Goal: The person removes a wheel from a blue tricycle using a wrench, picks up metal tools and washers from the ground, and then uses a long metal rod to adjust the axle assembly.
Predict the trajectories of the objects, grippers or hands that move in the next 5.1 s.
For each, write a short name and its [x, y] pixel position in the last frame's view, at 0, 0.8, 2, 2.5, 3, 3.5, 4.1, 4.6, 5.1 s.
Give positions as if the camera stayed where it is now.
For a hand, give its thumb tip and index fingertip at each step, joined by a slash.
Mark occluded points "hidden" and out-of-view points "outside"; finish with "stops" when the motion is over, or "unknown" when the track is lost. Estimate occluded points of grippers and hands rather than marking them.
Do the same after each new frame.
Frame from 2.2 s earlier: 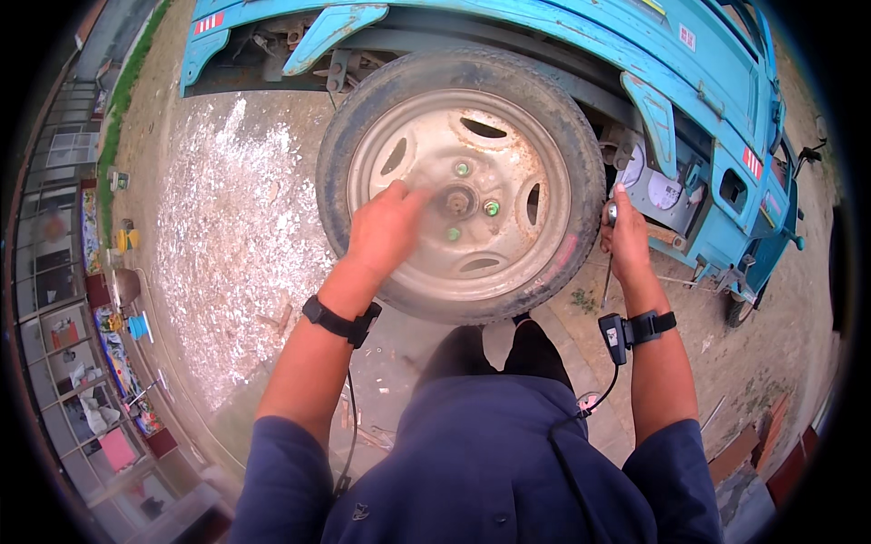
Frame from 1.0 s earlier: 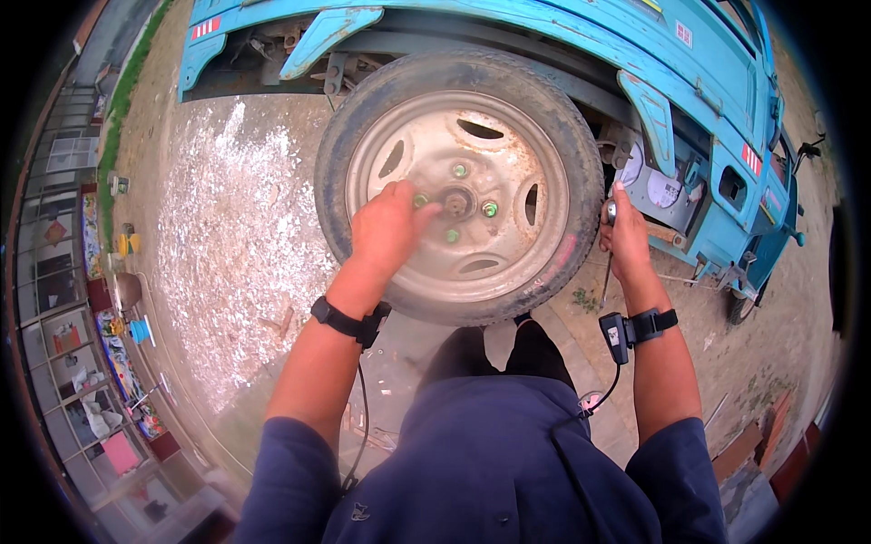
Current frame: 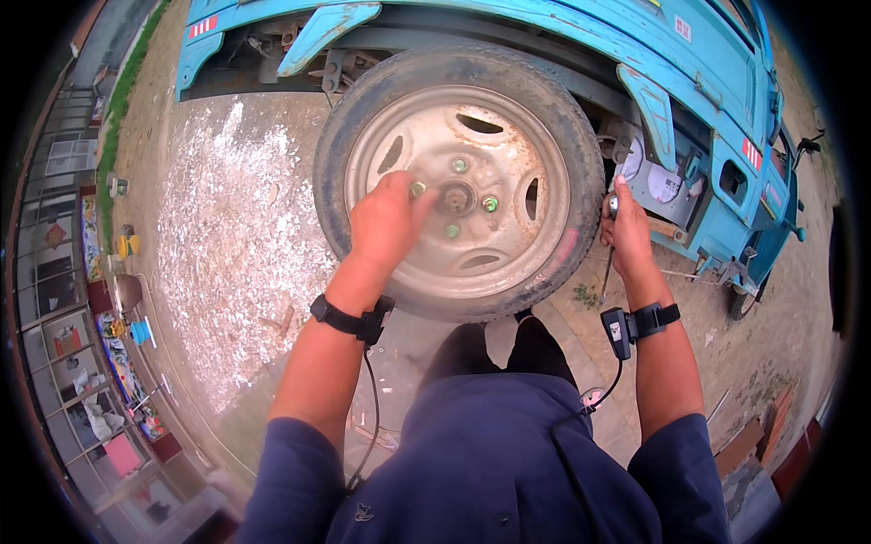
silver combination wrench: [610, 246] [610, 248] [623, 248] [633, 247] [613, 252] [416, 354] [391, 305] [396, 257] [393, 253]
green-tinted lug nut: [418, 189] [422, 194] [340, 369] hidden hidden hidden hidden hidden hidden
left hand: [423, 194]/[410, 184] [423, 206]/[413, 194] [350, 372]/[341, 368] [338, 408]/[325, 408] [345, 362]/[351, 357] [407, 340]/[455, 319] [387, 313]/[385, 305] [381, 271]/[377, 265] [380, 263]/[373, 263]
right hand: [622, 176]/[608, 214] [622, 176]/[608, 215] [634, 167]/[628, 201] [640, 159]/[637, 192] [640, 143]/[631, 199] [404, 424]/[409, 413] [543, 118]/[569, 70] [533, 101]/[557, 66] [535, 103]/[558, 69]

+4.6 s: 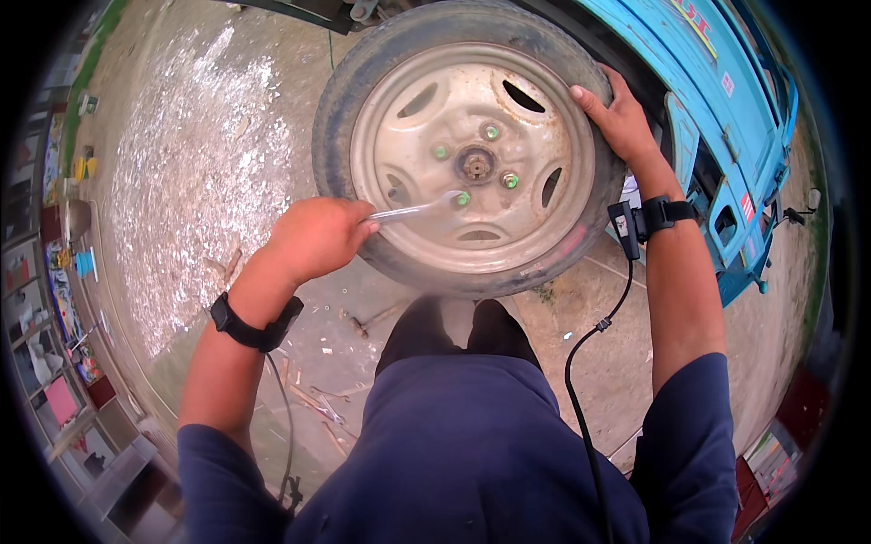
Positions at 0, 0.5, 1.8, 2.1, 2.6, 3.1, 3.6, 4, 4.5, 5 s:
silver combination wrench: [388, 215] [386, 209] [398, 241] [419, 253] [472, 262] [471, 253] [462, 260] [470, 263] [516, 235] [352, 118]
green-tinted lug nut: [463, 199] [463, 199] [447, 192] [441, 184] stops
left hand: [369, 227]/[364, 220] [369, 218]/[359, 216] [381, 277]/[364, 270] [419, 330]/[416, 295] [489, 353]/[498, 337] [503, 336]/[502, 332] [497, 350]/[488, 347] [516, 352]/[502, 350] [609, 293]/[588, 288] [328, 17]/[306, 22]
right hand: [573, 92]/[598, 67] [574, 94]/[598, 71] [596, 137]/[620, 129] [595, 148]/[618, 142] [592, 150]/[617, 144] [591, 154]/[614, 145] [590, 163]/[614, 154] [589, 163]/[614, 155] [589, 177]/[610, 172] [585, 175]/[611, 170]

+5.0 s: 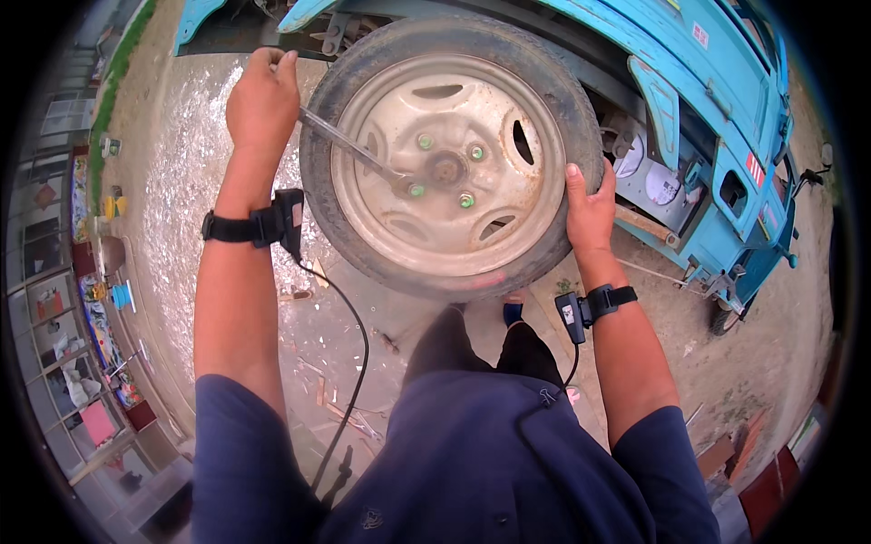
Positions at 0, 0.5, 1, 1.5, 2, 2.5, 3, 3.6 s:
silver combination wrench: [340, 140] [427, 258] [403, 254] [378, 250] [517, 225] [353, 232] [477, 263] [345, 224]
left hand: [303, 56]/[289, 62] [446, 342]/[436, 306] [520, 78]/[496, 76] [348, 301]/[335, 277] [578, 229]/[570, 214] [299, 244]/[304, 247] [508, 341]/[516, 315] [298, 228]/[300, 232]
right hand: [574, 166]/[607, 159] [577, 172]/[608, 164] [577, 175]/[609, 168] [576, 174]/[609, 167] [577, 175]/[607, 167] [575, 170]/[609, 163] [576, 182]/[608, 177] [574, 188]/[607, 184]

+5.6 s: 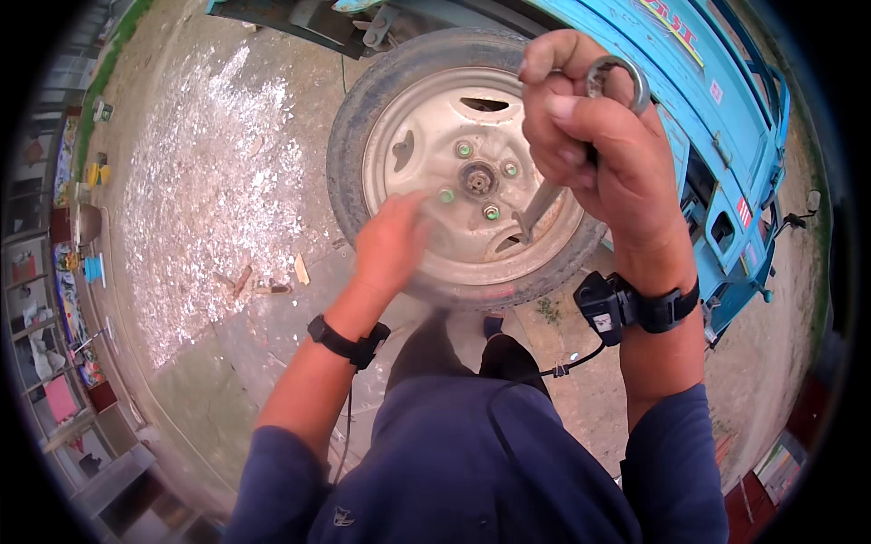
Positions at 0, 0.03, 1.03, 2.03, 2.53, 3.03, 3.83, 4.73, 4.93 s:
silver combination wrench: [561, 180] [580, 190] hidden [615, 299] [611, 297] [607, 297] [601, 296] stops
left hand: [424, 224]/[423, 202] [428, 221]/[429, 197] [453, 209]/[445, 193] [450, 210]/[441, 189] [449, 205]/[438, 184] [445, 204]/[440, 184] [347, 295]/[333, 280] [442, 201]/[435, 184] [443, 201]/[434, 184]
right hand: [552, 100]/[519, 81] [577, 116]/[545, 97] unknown

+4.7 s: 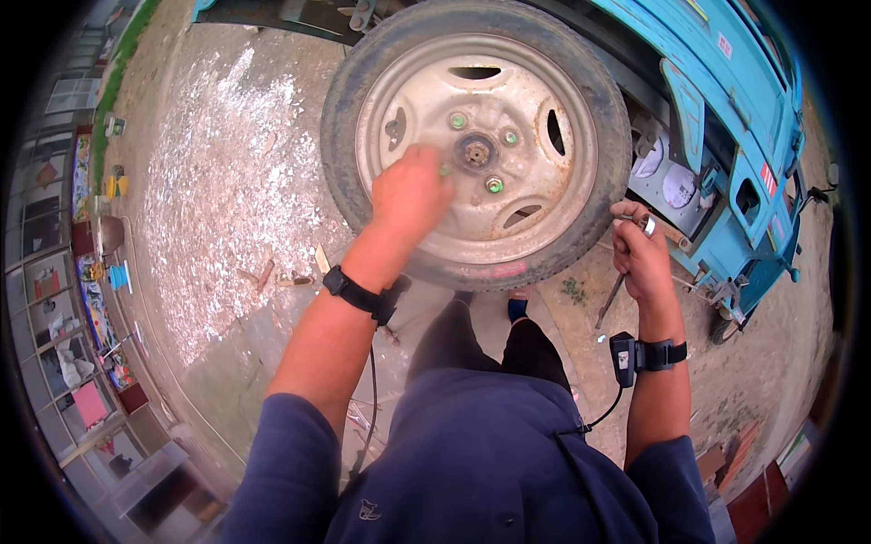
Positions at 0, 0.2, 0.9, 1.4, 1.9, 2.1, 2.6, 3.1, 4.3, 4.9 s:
green-tinted lug nut: [445, 169] [444, 170] [441, 171] [442, 171] [441, 172] [441, 171] [442, 171] [444, 170] hidden [413, 194]
left hand: [443, 178]/[435, 162] [444, 178]/[434, 161] [444, 179]/[431, 163] [445, 193]/[435, 166] [442, 180]/[435, 163] [444, 180]/[433, 164] [445, 179]/[428, 166] [445, 179]/[432, 166] [444, 179]/[432, 166] [412, 208]/[398, 192]

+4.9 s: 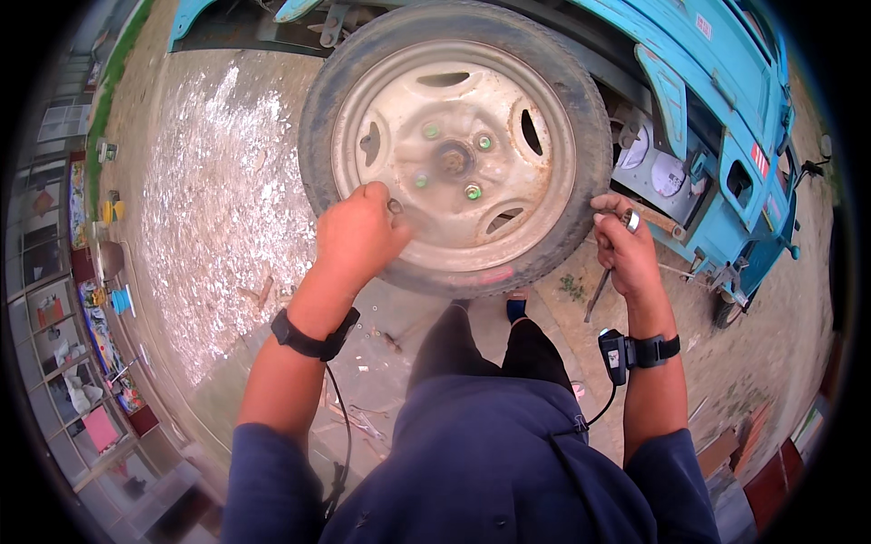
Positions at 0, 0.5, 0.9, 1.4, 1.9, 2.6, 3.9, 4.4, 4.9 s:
silver combination wrench: [607, 271] [574, 256] [438, 399] [373, 279] [408, 281] [433, 249] [513, 236] [523, 224] [533, 220]
green-tinted lug nut: [472, 192] [472, 192] [472, 192] [472, 192] [470, 194] [467, 197] [445, 190] [445, 195] [451, 197]
left hand: [395, 220]/[379, 206] [407, 340]/[398, 336] [454, 356]/[471, 332] [386, 314]/[393, 302] [399, 307]/[402, 299] [413, 289]/[415, 289] [561, 244]/[581, 261] [579, 239]/[587, 263] [611, 254]/[620, 198]
right hand: [598, 217]/[594, 204] [531, 260]/[528, 248] [405, 438]/[394, 399] [502, 269]/[508, 187] [555, 99]/[594, 71] [569, 123]/[603, 105] [570, 204]/[595, 193] [628, 224]/[601, 237] [624, 215]/[612, 237]

